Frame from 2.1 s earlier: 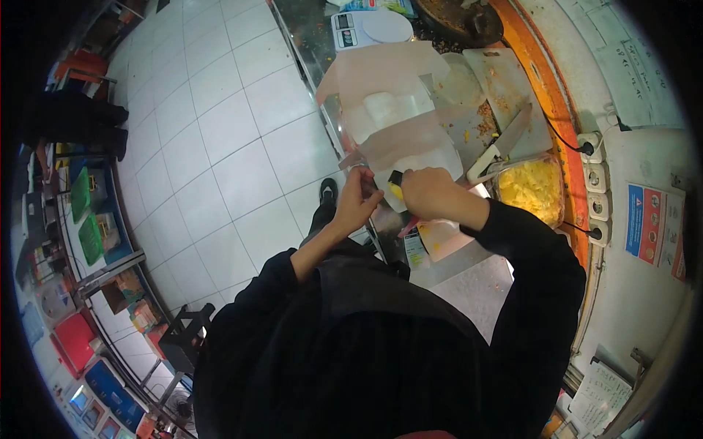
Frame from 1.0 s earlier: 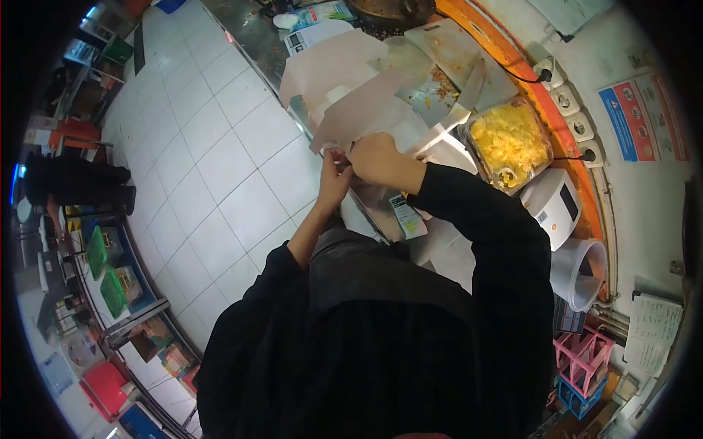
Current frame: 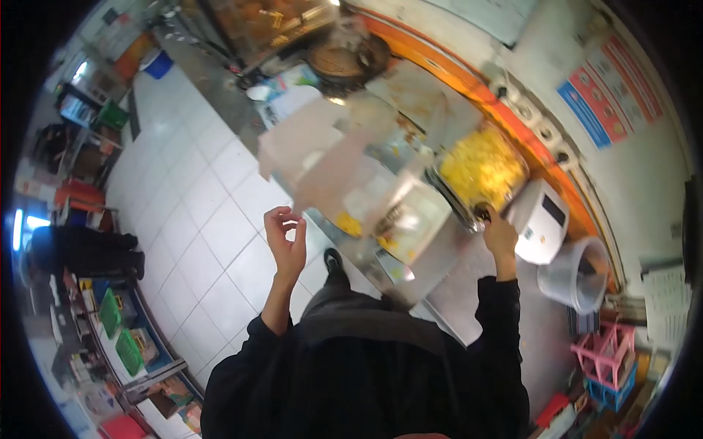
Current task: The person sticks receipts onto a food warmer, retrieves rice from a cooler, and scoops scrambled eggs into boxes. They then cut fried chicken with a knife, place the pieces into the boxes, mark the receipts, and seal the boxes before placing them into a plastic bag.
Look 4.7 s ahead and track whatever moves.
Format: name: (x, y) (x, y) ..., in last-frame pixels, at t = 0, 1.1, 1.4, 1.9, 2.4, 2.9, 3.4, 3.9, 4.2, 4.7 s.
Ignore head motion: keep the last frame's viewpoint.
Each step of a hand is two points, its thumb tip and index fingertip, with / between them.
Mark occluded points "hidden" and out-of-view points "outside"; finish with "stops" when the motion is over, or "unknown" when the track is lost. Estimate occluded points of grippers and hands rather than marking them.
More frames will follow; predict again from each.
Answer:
clear plastic glove: hidden (351, 28) outside (437, 69) (508, 164) (519, 270) (492, 293) (412, 253) (405, 246) (401, 247)
left hand: (302, 219)/(289, 208) (349, 25)/(349, 26) outside (443, 12)/(460, 18) (471, 190)/(477, 186) (500, 306)/(512, 306) (463, 336)/(475, 337) (378, 268)/(368, 270) (381, 247)/(373, 255) (382, 247)/(378, 252)
right hand: (486, 222)/(489, 206) (484, 211)/(503, 212) (480, 155)/(490, 143) (473, 63)/(465, 46) (539, 221)/(551, 185) (530, 296)/(527, 254) (532, 318)/(526, 267) (397, 245)/(399, 242) (388, 243)/(396, 241) (384, 243)/(386, 232)

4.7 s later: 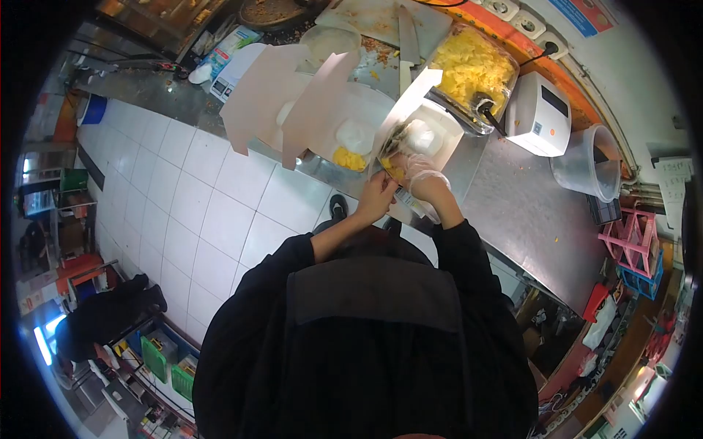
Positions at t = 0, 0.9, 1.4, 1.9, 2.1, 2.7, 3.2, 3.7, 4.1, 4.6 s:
clear plastic glove: (417, 172) (419, 174) (414, 171) (444, 150) (422, 123) (461, 133) (435, 174) (409, 173) stops
red and white takeout box: (418, 138) (419, 140) (418, 140) (409, 139) (395, 154) (395, 154) (421, 123) stops
small clump of scrambled egg: (393, 169) (406, 184) (412, 171) (421, 153) (391, 126) hidden hidden hidden hidden hidden
left hand: (397, 179)/(394, 185) (394, 178)/(394, 180) (392, 180)/(390, 178) (390, 186)/(386, 180) (365, 212)/(368, 205) (363, 199)/(368, 200) (392, 176)/(393, 182) (391, 182)/(393, 177) stops
right hand: (398, 174)/(395, 162) (412, 181)/(409, 177) (412, 182)/(413, 178) (421, 166)/(420, 157) (384, 137)/(386, 128) (441, 150)/(426, 142) (420, 182)/(418, 178) (414, 181)/(409, 179) (413, 181)/(408, 178) (410, 180)/(405, 173)

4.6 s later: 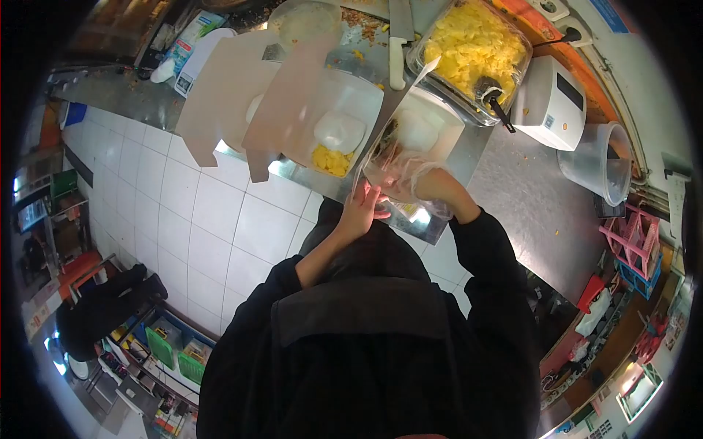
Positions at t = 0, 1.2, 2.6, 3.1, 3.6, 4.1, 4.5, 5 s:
clear plastic glove: (404, 178) (418, 171) (420, 175) (424, 180) (431, 190) (484, 178) (308, 143) (498, 167)
red and white takeout box: (415, 135) (409, 139) (405, 147) (409, 150) (413, 155) (406, 151) (414, 138) (408, 149)
left hand: (376, 185)/(379, 180) (381, 182)/(384, 180) (382, 181)/(378, 174) (381, 182)/(383, 184) (378, 182)/(383, 181) (381, 180)/(384, 183) (382, 206)/(380, 193) (409, 218)/(399, 209)
right hand: (400, 182)/(394, 174) (406, 180)/(403, 172) (402, 183)/(400, 178) (404, 190)/(407, 184) (413, 193)/(412, 189) (462, 206)/(455, 194) (285, 154)/(283, 142) (452, 160)/(446, 146)

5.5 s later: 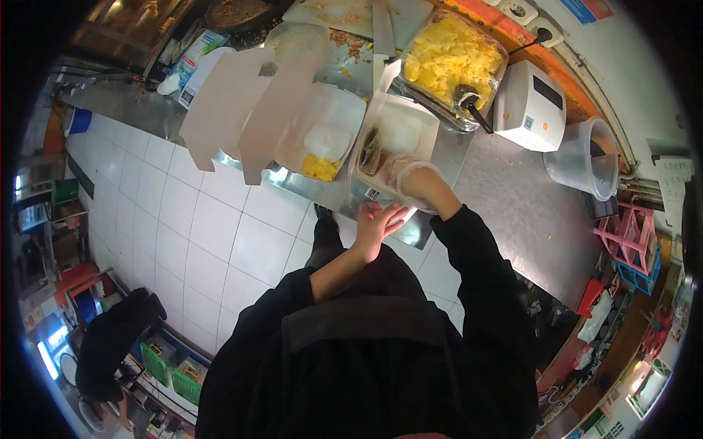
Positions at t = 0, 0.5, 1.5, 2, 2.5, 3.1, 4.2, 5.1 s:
clear plastic glove: (404, 176) (456, 171) (439, 184) (478, 184) (535, 243) hidden hidden hidden
left hand: (396, 204)/(381, 207) (396, 203)/(380, 201) (380, 179)/(373, 187) (435, 227)/(410, 218) (491, 245)/(512, 213) (465, 27)/(460, 8) (425, 425)/(439, 412) outside
right hand: (391, 179)/(392, 173) (434, 156)/(436, 146) (408, 176)/(419, 162) (454, 164)/(479, 155) (516, 219)/(533, 201) (363, 323)/(369, 296) outside outside

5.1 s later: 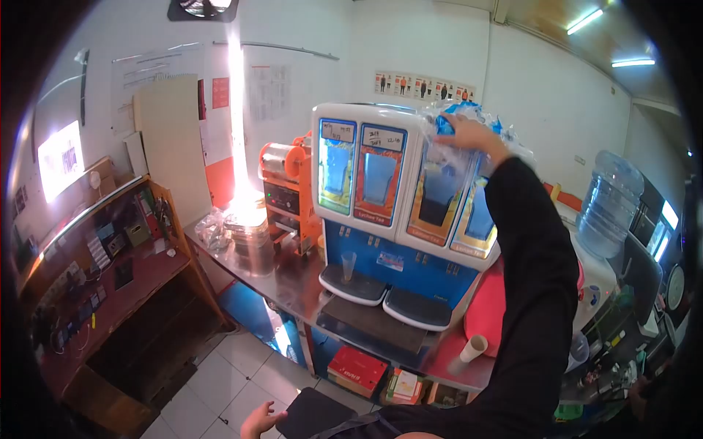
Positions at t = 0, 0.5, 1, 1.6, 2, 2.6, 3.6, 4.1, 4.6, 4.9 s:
blue and clear plastic tissue pack: (464, 123) (461, 139) (453, 136) (453, 136) hidden hidden hidden hidden hidden hidden
left hand: (288, 414)/(270, 402) (306, 406)/(285, 398) outside/(261, 436) unknown
right hand: (438, 134)/(445, 110) (463, 120)/(466, 121) (506, 74)/(513, 73) unknown

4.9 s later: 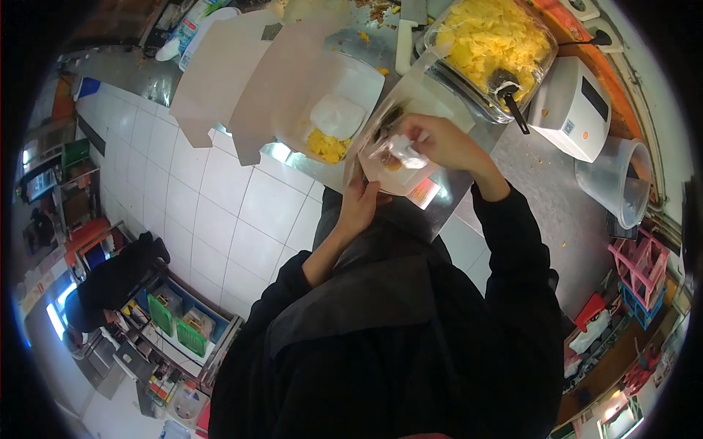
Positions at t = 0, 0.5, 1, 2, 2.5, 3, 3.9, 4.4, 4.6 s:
white tissue: (408, 151) (399, 181) (409, 193) (473, 176) (488, 322) (537, 356) hidden hidden hidden
left hand: (376, 180)/(366, 153) (378, 179)/(364, 153) (378, 181)/(358, 156) (393, 187)/(376, 161) (373, 193)/(375, 184) (473, 280)/(467, 261) (493, 394)/(480, 387) outside (329, 257)/(327, 241)
right hand: (412, 157)/(405, 150) (408, 175)/(398, 168) (401, 179)/(407, 175) (476, 188)/(478, 170) (490, 324)/(490, 323) (532, 353)/(532, 348) (360, 296)/(355, 292) unknown

